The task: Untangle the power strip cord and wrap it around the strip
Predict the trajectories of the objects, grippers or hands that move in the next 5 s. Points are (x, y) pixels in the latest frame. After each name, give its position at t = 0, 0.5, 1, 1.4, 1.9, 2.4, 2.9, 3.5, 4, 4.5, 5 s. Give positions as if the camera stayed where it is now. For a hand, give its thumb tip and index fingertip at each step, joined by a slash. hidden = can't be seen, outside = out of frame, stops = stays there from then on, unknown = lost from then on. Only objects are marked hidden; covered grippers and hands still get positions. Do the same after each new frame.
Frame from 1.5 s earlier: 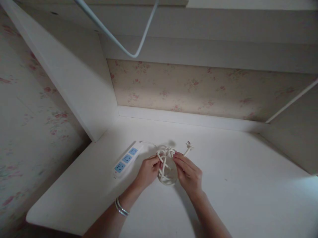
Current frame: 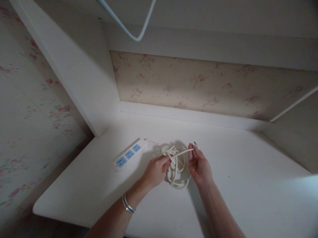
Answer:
left hand: (170, 162)/(174, 166) (171, 161)/(173, 164) (172, 162)/(178, 160) (172, 162)/(178, 155) (171, 161)/(178, 155) (173, 163)/(179, 155) (170, 163)/(170, 162) (176, 171)/(171, 171) (174, 181)/(173, 179) (173, 163)/(172, 160) (168, 164)/(175, 155)
right hand: (195, 147)/(195, 146) (185, 156)/(193, 144) (177, 160)/(177, 149) (179, 159)/(179, 150) (175, 162)/(173, 152) (175, 162)/(173, 153) (173, 164)/(172, 157) (185, 153)/(189, 148) (188, 152)/(189, 148) (188, 153)/(187, 152) (174, 165)/(174, 152)

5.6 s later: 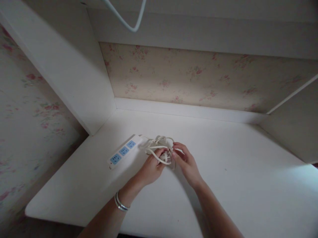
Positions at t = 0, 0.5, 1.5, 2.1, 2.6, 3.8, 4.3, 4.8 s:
left hand: (168, 161)/(170, 150) (166, 160)/(168, 149) (170, 173)/(176, 153) (169, 159)/(173, 150) (163, 153)/(164, 158) unknown
right hand: (175, 153)/(174, 147) (169, 157)/(169, 161) (168, 158)/(166, 157) (179, 148)/(177, 150) (204, 143)/(199, 146) (207, 144)/(201, 147) (222, 127)/(210, 130) (208, 142)/(198, 148)

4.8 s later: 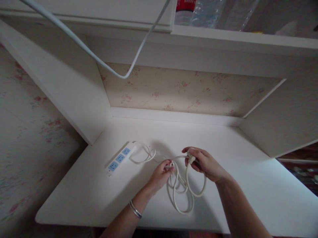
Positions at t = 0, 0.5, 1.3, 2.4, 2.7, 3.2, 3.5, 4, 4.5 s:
left hand: (175, 168)/(175, 162) (173, 169)/(175, 168) (167, 164)/(170, 164) (166, 162)/(169, 159) (167, 163)/(170, 157) (169, 164)/(168, 159) (168, 163)/(166, 161) (157, 155)/(153, 155) (145, 156)/(144, 155)
right hand: (189, 149)/(182, 153) (187, 150)/(183, 151) (185, 157)/(189, 163) unknown

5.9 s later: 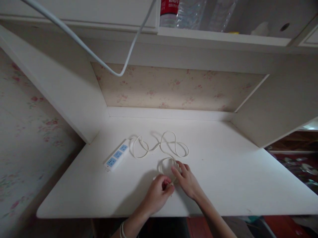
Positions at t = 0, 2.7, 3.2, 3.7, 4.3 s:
white power strip with blue sockets and cord: (118, 155) hidden (88, 159) (122, 159) (136, 179)

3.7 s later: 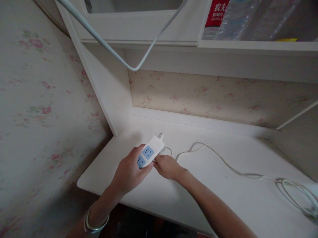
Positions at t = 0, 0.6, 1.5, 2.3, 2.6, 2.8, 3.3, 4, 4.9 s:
white power strip with blue sockets and cord: (146, 155) (158, 176) (154, 150) (169, 196) (163, 162) (156, 148) (167, 169) (169, 164) (177, 181)
left hand: (150, 164)/(147, 148) (152, 180)/(164, 166) (149, 154)/(155, 141) (163, 205)/(180, 185) (160, 170)/(167, 150) (151, 153)/(156, 139) (162, 176)/(173, 158) (168, 176)/(171, 151) (169, 188)/(180, 165)
right hand: (153, 159)/(153, 155) (169, 168)/(178, 163) (175, 169)/(175, 170) (174, 148)/(169, 145) (169, 163)/(170, 164) (177, 172)/(181, 176) (182, 158)/(191, 166) unknown

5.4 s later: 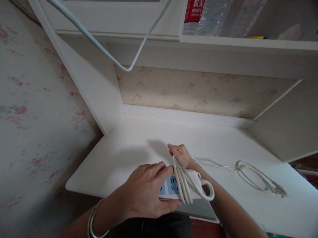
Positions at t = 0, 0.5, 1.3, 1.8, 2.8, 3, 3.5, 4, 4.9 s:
white power strip with blue sockets and cord: (170, 185) (162, 166) (171, 173) (176, 188) (162, 158) (168, 169) (174, 180) (167, 162) (165, 173)
left hand: (176, 205)/(173, 177) (171, 177)/(162, 161) (176, 181)/(171, 166) (181, 204)/(177, 179) (162, 164)/(160, 154) (168, 176)/(167, 165) (181, 200)/(170, 176) (171, 172)/(162, 155) (168, 178)/(167, 170)
right hand: (169, 145)/(172, 157) (178, 163)/(181, 173) (172, 157)/(181, 164) (172, 143)/(177, 155) (171, 152)/(177, 157) (166, 146)/(173, 152) (169, 145)/(172, 156) (177, 163)/(180, 169) (163, 156)/(173, 162)

